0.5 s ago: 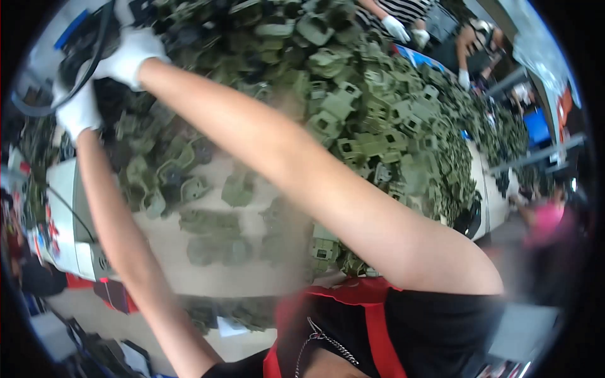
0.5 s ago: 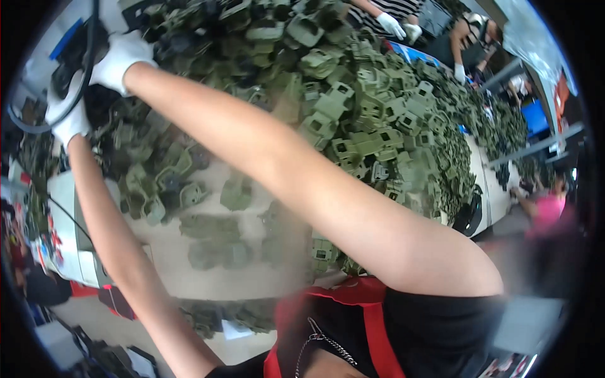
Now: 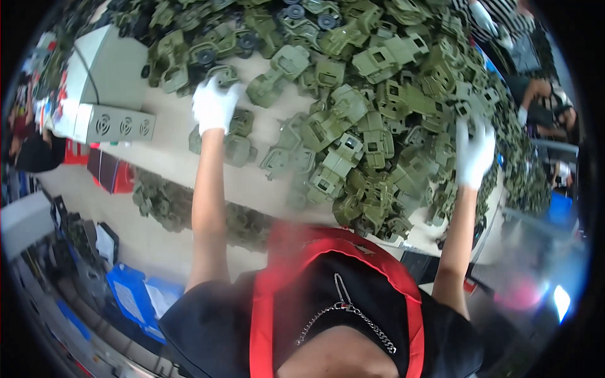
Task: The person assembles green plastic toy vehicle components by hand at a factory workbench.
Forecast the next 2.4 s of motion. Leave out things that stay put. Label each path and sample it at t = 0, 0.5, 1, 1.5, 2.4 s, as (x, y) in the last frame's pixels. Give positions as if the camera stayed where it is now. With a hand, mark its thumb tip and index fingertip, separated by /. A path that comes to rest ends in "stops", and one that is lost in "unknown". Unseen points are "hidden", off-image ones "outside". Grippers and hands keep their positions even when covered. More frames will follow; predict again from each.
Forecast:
green toy vehicle with black wheels: (170, 59) (170, 59) (157, 71) (115, 10) hidden
green toy vehicle with black wheels: (223, 43) (223, 43) (200, 64) (199, 55) outside
green toy vehicle body shell: (475, 100) (300, 139) hidden hidden hidden
left hand: (242, 86)/(219, 77) (193, 74)/(161, 102) (170, 85)/(156, 93) (94, 14)/(109, 19) outside
right hand: (463, 121)/(474, 113) (307, 122)/(306, 103) (221, 68)/(204, 33) (244, 73)/(224, 46) (233, 1)/outside

